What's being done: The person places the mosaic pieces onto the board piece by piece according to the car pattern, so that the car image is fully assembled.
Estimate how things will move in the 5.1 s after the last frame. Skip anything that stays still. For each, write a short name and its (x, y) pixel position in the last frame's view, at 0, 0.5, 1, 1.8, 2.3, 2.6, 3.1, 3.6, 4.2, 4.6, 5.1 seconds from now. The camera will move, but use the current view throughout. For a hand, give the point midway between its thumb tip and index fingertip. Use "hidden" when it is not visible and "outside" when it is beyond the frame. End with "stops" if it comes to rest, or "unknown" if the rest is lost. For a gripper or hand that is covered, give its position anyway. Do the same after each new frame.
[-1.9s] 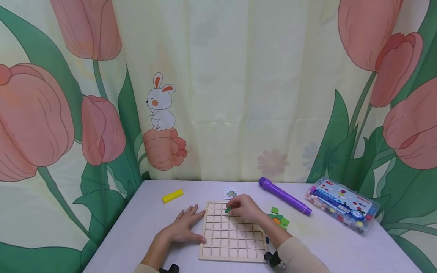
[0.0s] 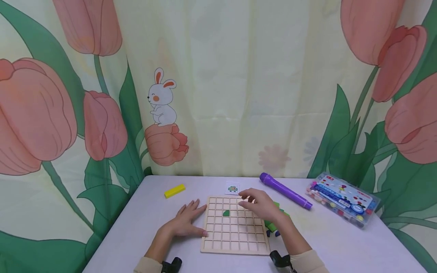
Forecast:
light green square tile: (277, 204) hidden hidden (276, 203) (276, 200) (271, 197) (261, 193) (244, 196) (236, 202) (234, 210) (233, 213)
right hand: (241, 201) (264, 196) (274, 202) (276, 205) (276, 199) (273, 194) (264, 194) (246, 198) (237, 204) (235, 212) (235, 214)

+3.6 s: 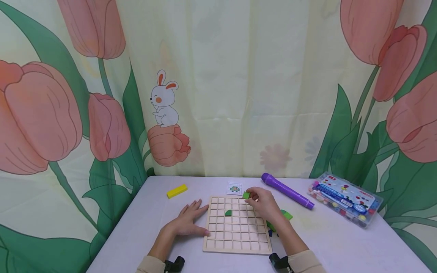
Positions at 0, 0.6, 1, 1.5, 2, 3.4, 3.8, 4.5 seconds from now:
light green square tile: (246, 196) (237, 202) (236, 209) (235, 213) stops
right hand: (248, 198) (239, 204) (237, 211) (237, 214) (237, 214) (266, 199) (271, 206) (274, 212)

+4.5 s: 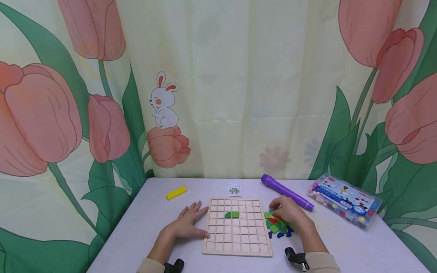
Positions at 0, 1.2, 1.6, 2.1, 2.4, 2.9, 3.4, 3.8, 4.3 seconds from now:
dark green quarter-circle tile: (272, 211) (260, 201) (250, 205) (244, 211) (243, 213) stops
right hand: (273, 213) (262, 203) (252, 204) (244, 209) (243, 212) (242, 214) (243, 215) (242, 214) (248, 207)

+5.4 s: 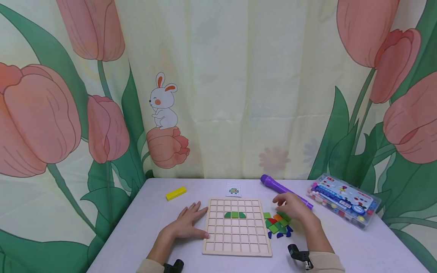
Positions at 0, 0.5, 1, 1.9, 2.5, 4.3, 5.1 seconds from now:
dark green quarter-circle tile: (281, 214) (280, 212) (280, 213) (279, 211) (269, 199) (226, 210) (220, 221)
right hand: (277, 208) (283, 214) (282, 215) (282, 214) (272, 201) (229, 210) (222, 221)

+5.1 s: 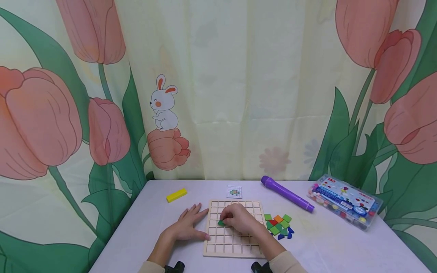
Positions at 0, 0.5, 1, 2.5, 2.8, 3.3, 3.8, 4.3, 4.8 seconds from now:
right hand: (223, 223) (222, 224) (224, 220) (259, 204) (264, 206) (271, 211) (269, 216) stops

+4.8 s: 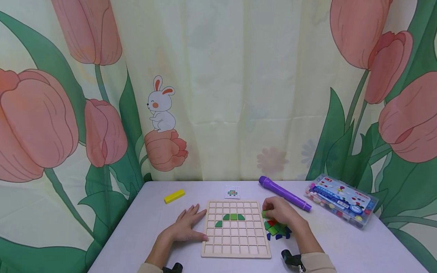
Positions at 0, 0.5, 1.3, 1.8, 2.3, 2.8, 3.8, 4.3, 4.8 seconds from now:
light green square tile: (265, 214) (258, 209) (239, 207) (230, 212) (227, 220) (226, 223) stops
right hand: (266, 215) (260, 208) (241, 210) (232, 215) (229, 222) (228, 226) (232, 220) (245, 210) (259, 207)

